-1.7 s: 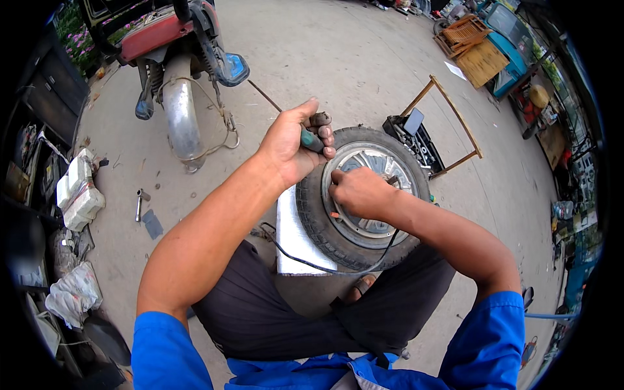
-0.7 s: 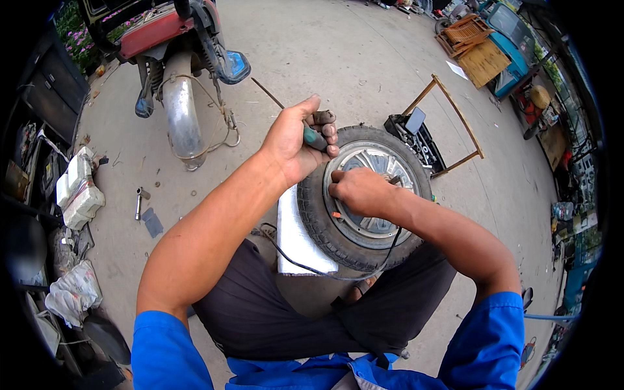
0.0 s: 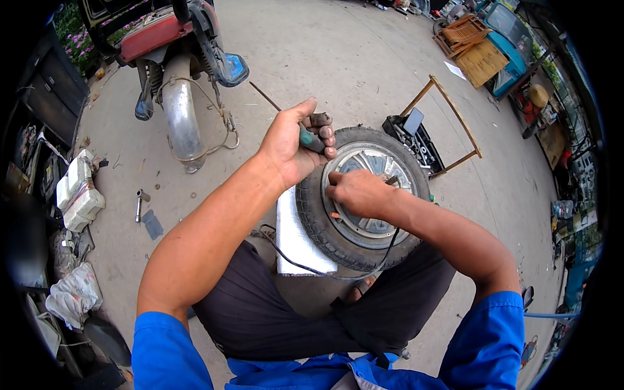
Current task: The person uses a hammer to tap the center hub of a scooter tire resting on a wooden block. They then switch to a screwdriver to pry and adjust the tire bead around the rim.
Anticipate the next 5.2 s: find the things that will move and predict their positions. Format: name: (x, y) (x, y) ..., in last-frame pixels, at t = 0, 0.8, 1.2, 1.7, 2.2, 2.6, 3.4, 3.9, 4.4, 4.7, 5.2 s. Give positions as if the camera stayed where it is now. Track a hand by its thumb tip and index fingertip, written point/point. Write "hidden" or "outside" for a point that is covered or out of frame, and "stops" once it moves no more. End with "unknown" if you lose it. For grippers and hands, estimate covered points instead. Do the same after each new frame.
green-handled T-shaped hex screwdriver: (309, 140) (310, 141) (312, 142) (313, 143) (315, 143) (317, 144) (319, 148) (324, 154) (324, 160) (308, 135) (315, 141)
left hand: (312, 100)/(319, 119) (312, 101)/(321, 119) (313, 102)/(324, 120) (314, 104)/(325, 121) (318, 110)/(327, 121) (319, 116)/(332, 122) (319, 127)/(349, 125) (325, 137)/(357, 133) (327, 140)/(366, 138) (310, 119)/(342, 113) (317, 124)/(348, 118)
right hand: (337, 205)/(340, 194) (337, 205)/(340, 196) (337, 208)/(340, 194) (338, 203)/(340, 194) (334, 210)/(338, 193) (338, 193)/(339, 183) (357, 145)/(352, 130) (351, 152)/(334, 136) (360, 141)/(358, 131) (449, 139)/(443, 141) (375, 234)/(376, 234)

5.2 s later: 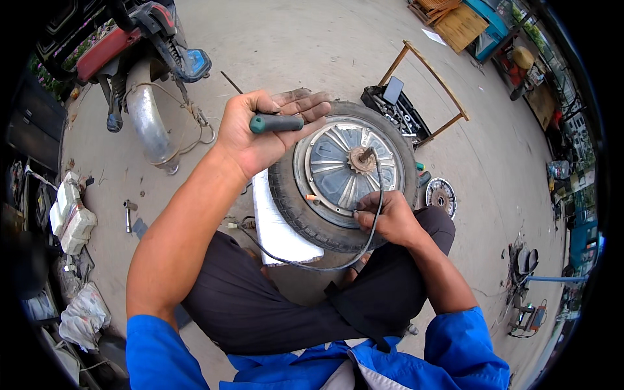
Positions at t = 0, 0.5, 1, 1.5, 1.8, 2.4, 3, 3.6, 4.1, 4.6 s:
green-handled T-shaped hex screwdriver: (275, 123) (278, 125) (277, 126) (280, 126) (286, 128) (296, 129) (300, 129) (304, 131) stops
left hand: (272, 104)/(310, 93) (273, 106)/(312, 93) (274, 107)/(313, 93) (278, 107)/(316, 95) (285, 111)/(319, 99) (293, 115)/(322, 100) (299, 115)/(325, 100) (302, 115)/(330, 104) (303, 116)/(333, 105) (307, 118)/(334, 106)
right hand: (360, 213)/(361, 212) (346, 216)/(346, 209) (345, 216)/(347, 210) (344, 214)/(350, 211) (344, 214)/(350, 213) (345, 212)/(353, 212) (347, 208)/(354, 206) stops

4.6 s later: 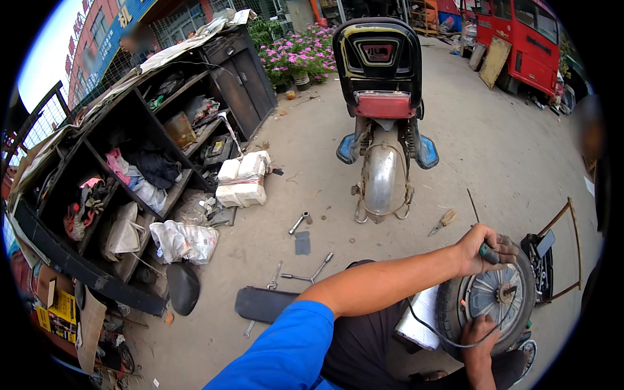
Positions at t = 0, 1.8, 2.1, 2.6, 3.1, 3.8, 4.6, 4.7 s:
green-handled T-shaped hex screwdriver: (487, 253) (484, 268) (483, 269) (485, 273) (487, 262) stops
left hand: (493, 245)/(509, 243) (486, 254)/(513, 255) (488, 254)/(511, 259) (490, 257)/(517, 261) (493, 250)/(521, 251) stops
right hand: (473, 323)/(477, 325) (498, 267)/(498, 259) (497, 266)/(501, 263) (500, 268)/(504, 263) (528, 306)/(527, 314) (487, 340)/(487, 337) stops

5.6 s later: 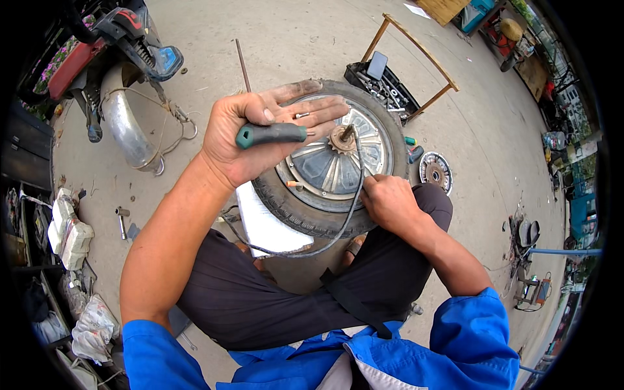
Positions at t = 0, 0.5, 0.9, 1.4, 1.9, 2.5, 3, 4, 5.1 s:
green-handled T-shaped hex screwdriver: hidden hidden (271, 134) (272, 134) (272, 135) (272, 136) (274, 138) (295, 135) (291, 136)
right hand: (364, 193)/(374, 193) (364, 194)/(374, 194) (364, 194)/(375, 194) (364, 194)/(375, 194) (364, 193)/(375, 194) (364, 194)/(375, 195) (362, 194)/(374, 194) (319, 120)/(337, 116) (410, 132)/(413, 139)

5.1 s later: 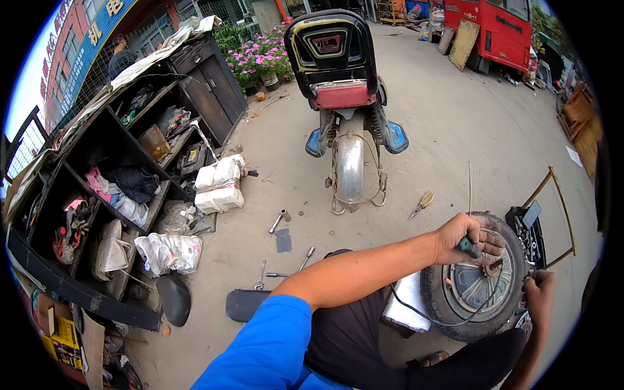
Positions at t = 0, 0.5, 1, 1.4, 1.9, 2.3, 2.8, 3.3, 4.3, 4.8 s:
green-handled T-shaped hex screwdriver: (469, 248) (464, 237) (456, 234) stops
left hand: (476, 239)/(499, 230) (469, 229)/(487, 222) (463, 223)/(484, 219) (463, 224)/(483, 220) stops
right hand: (530, 280)/(529, 286) (514, 301)/(514, 302) (505, 303)/(504, 305) stops

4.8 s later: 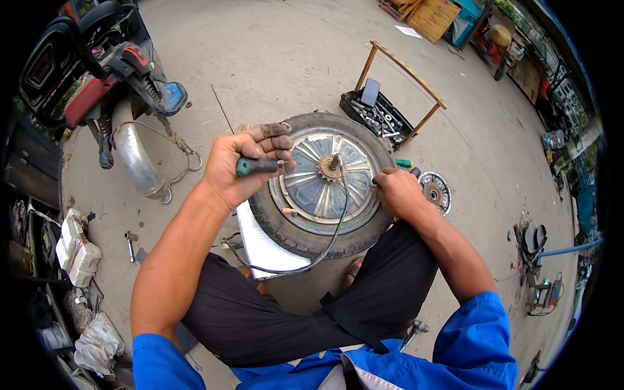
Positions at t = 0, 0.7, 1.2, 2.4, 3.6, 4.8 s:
green-handled T-shaped hex screwdriver: (256, 167) (257, 167) hidden (260, 168) (264, 158) (307, 126)
right hand: (379, 189)/(381, 188) (380, 189)/(380, 186) (379, 190)/(380, 187) (378, 190)/(381, 188) (299, 195)/(286, 152) (309, 133)/(319, 131)

